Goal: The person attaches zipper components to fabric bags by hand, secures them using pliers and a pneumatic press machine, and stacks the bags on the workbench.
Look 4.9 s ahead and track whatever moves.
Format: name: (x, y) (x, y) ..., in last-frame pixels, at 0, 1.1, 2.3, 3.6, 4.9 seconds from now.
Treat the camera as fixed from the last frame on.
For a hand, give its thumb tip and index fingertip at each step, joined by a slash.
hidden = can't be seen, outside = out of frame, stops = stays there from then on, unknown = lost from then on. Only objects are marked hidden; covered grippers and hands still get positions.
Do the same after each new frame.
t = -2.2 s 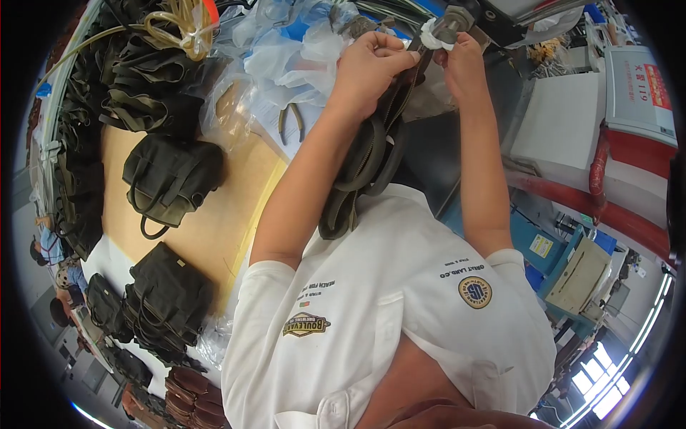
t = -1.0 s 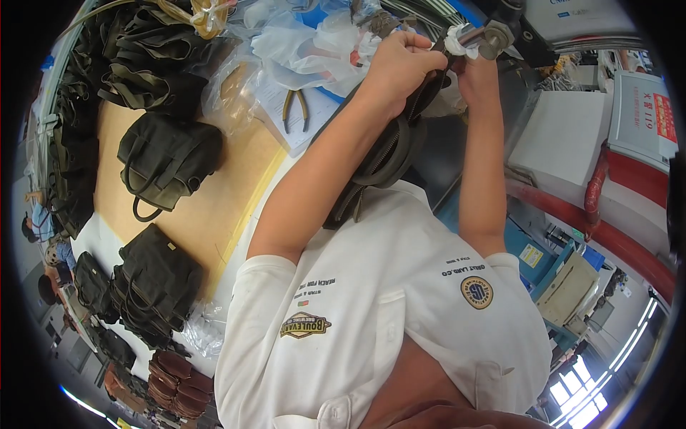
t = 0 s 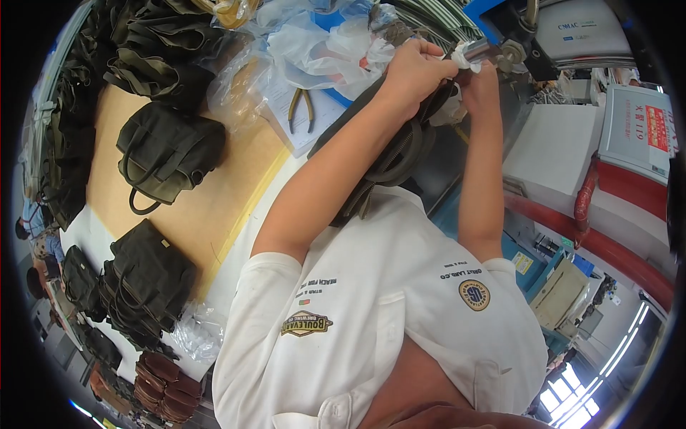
dark olive canvas bag: (397, 148) (390, 153) (380, 166) (162, 275) (158, 233)
dark olive canvas bag: (171, 150) (171, 150) (171, 150) (171, 150) (206, 190)
left hand: (456, 71)/(439, 53) (448, 148)/(452, 131) (440, 163)/(436, 138) (136, 326)/(128, 320) (184, 209)/(162, 213)
right hand: (464, 49)/(459, 47) (485, 131)/(483, 119) (463, 126)/(458, 116) (338, 78)/(333, 74) (372, 68)/(370, 64)

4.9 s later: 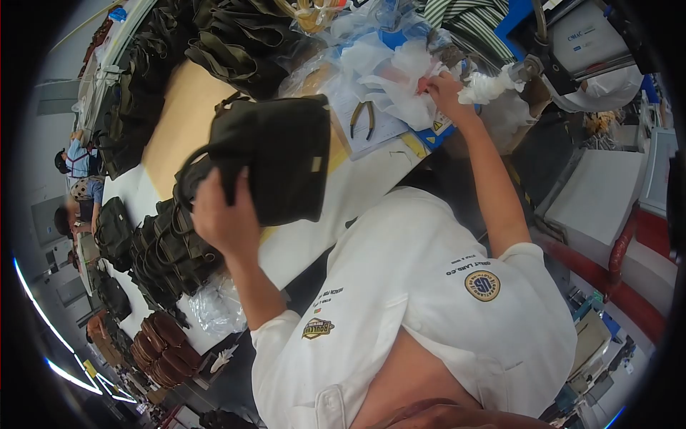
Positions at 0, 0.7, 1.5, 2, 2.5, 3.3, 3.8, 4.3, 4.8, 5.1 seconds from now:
dark olive canvas bag: (268, 159) (343, 170) (345, 186) (365, 182) (362, 177) (304, 207) (372, 148) (376, 149) (378, 160) (375, 153)
left hand: (244, 170)/(224, 167) (320, 183)/(325, 155) (366, 135)/(363, 125) (371, 123)/(368, 116) (385, 119)/(381, 117) (245, 192)/(267, 207) (344, 95)/(368, 102) (365, 100)/(372, 95) (380, 106)/(382, 109) (377, 104)/(379, 106)
right hand: (430, 88)/(429, 85) (432, 96)/(425, 92) (430, 89)/(427, 84) (415, 94)/(417, 89) (424, 81)/(421, 74) unknown

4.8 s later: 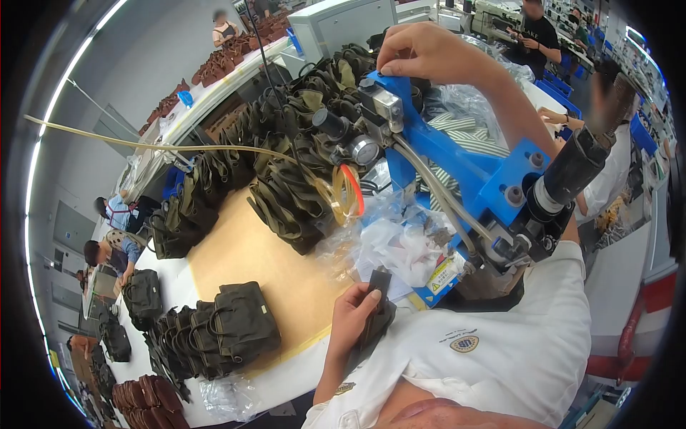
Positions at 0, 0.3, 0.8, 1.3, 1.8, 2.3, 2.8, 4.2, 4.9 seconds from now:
dark olive canvas bag: (373, 324) (372, 320) (372, 318) (375, 318) (375, 321) (367, 326) (378, 343) (419, 330) (432, 314)
small dark zipper end tab: (383, 74) (381, 72) (388, 71) (381, 72) (383, 72) (431, 212) (448, 299) (458, 280) (477, 260)
left hand: (377, 292)/(379, 292) (376, 290)/(378, 291) (377, 287)/(379, 288) (380, 287)/(382, 290) (380, 290)/(382, 293) (393, 288)/(394, 290) (425, 307)/(430, 302) (452, 295)/(448, 299) (467, 266)/(467, 272)
right hand: (387, 69)/(385, 65) (389, 69)/(384, 63) (400, 68)/(388, 63) (390, 69)/(386, 67) (388, 68)/(387, 65) (511, 171)/(509, 165) (457, 303)/(457, 298) (461, 276)/(457, 288) (481, 252)/(478, 259)

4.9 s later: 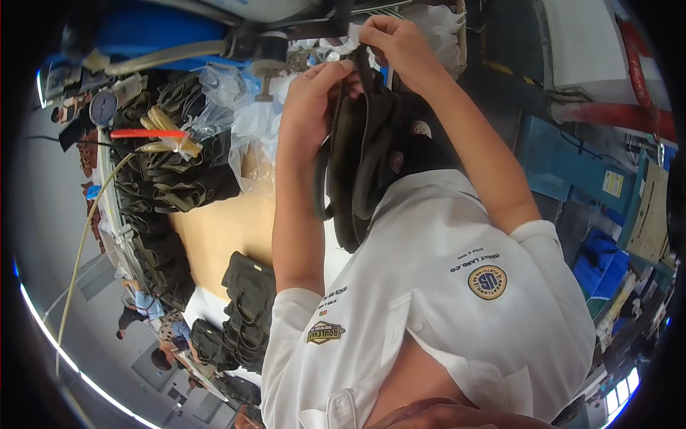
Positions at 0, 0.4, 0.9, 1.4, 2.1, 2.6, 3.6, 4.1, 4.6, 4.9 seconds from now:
dark olive canvas bag: (359, 156) (366, 140) (382, 135) (383, 134) (386, 131) (401, 131) (377, 148) (371, 146) (378, 140) (382, 140)
small dark zipper end tab: (360, 47) (344, 37) (350, 35) (349, 36) (352, 34) (377, 62) (380, 88) (380, 91) (379, 83) (387, 83)
left hand: (345, 64)/(358, 71) (331, 61)/(342, 63) (323, 58)/(322, 63) (319, 64)/(320, 62) (316, 67)/(327, 64) (364, 107)/(358, 94) (392, 126)/(399, 126) (374, 104)/(395, 124) (371, 101)/(398, 116) (378, 99)/(402, 115)
right hand: (355, 34)/(359, 45) (349, 29)/(354, 43) (360, 31)/(358, 44) (359, 32)/(358, 45) (363, 33)/(362, 45) (391, 62)/(392, 72) (410, 93)/(397, 82) (405, 120)/(381, 88) (404, 85)/(390, 64) (419, 105)/(402, 87)

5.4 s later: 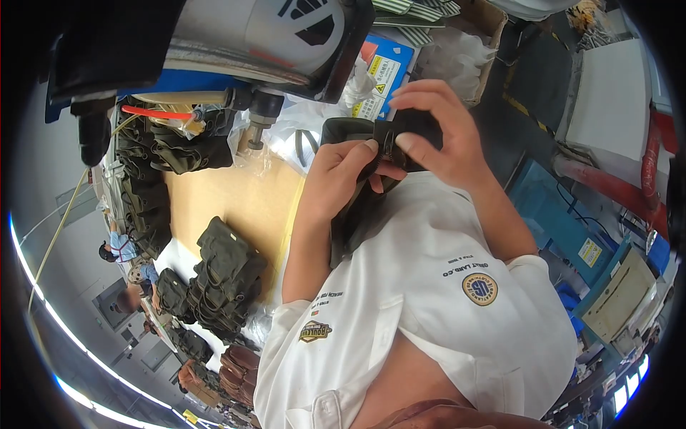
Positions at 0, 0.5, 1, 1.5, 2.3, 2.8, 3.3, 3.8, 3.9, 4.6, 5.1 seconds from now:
dark olive canvas bag: (230, 257) (230, 257) (230, 257) (230, 257) (230, 257) (230, 257) (215, 285) (202, 311) (198, 312) (203, 301) (211, 292)
dark olive canvas bag: (367, 180) (364, 159) (299, 194) (251, 181) (261, 153) (244, 189) (234, 210) (198, 287) (195, 300) (204, 284) (188, 275)
small dark zipper end tab: (385, 129) (358, 124) hidden hidden hidden hidden hidden hidden hidden hidden hidden
stack of dark olive canvas bags: (218, 295) (218, 295) (218, 295) (218, 295) (222, 298) (225, 294) (222, 295) (201, 330) (198, 334) (204, 319) (204, 319)
left hand: (372, 142)/(393, 157) (357, 243)/(328, 186) (226, 296)/(214, 293) (217, 284)/(211, 279) (206, 318)/(199, 313) (207, 311)/(199, 306) (203, 310)/(195, 309) (181, 343)/(176, 343) (179, 345)/(175, 345) (205, 337)/(205, 338) (216, 307)/(223, 302)
right hand: (404, 141)/(398, 108) (365, 153)/(357, 144) (280, 226)/(256, 218) (240, 273)/(223, 264) (207, 275)/(205, 267) (210, 308)/(207, 284) (217, 313)/(209, 297) (189, 347)/(184, 338) (185, 350)/(181, 341) (203, 320)/(190, 312) (176, 311)/(177, 308)

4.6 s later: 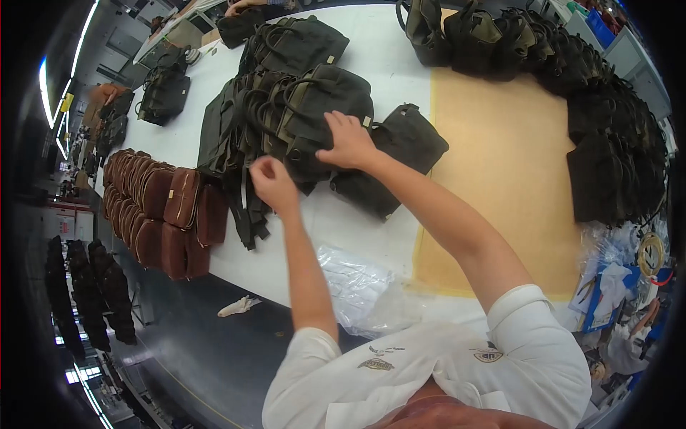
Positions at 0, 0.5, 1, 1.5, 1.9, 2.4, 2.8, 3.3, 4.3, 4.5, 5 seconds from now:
dark olive canvas bag: (391, 159) (388, 165) (395, 124) (343, 118) (343, 118) (343, 118) (343, 118) (343, 118) (343, 118) (343, 118) hidden
dark olive canvas bag: (327, 113) (340, 82) (489, 55) (599, 180) (599, 180) (599, 180) (599, 180) (599, 180) hidden hidden hidden
bunch of open olive canvas bags: (488, 43) (488, 43) (488, 43) (488, 43) (488, 43) (489, 45) (481, 52) (489, 76) (491, 208) (495, 198) (495, 198)
open olive canvas bag: (427, 34) (427, 34) (427, 34) (427, 34) (427, 34) (430, 24) (438, 20) (437, 54) (426, 219) (426, 228) (539, 395)
left hand: (276, 159)/(270, 158) (368, 183)/(372, 189) (372, 124)/(369, 131) (306, 170)/(283, 165) (424, 125)/(424, 103) (447, 26)/(426, 18) (472, 33)/(451, 21) (467, 84)/(462, 69) (460, 258)/(464, 238) (445, 230)/(441, 211) unknown
right hand: (325, 151)/(331, 113) (362, 91)/(364, 91) (522, 61)/(524, 56) (366, 178)/(363, 167) (527, 159)/(530, 148) (564, 67)/(576, 61) (541, 58)/(549, 54) (548, 94)/(544, 84) (542, 275)/(550, 259) (546, 311)/(553, 299) (555, 368)/(556, 362)

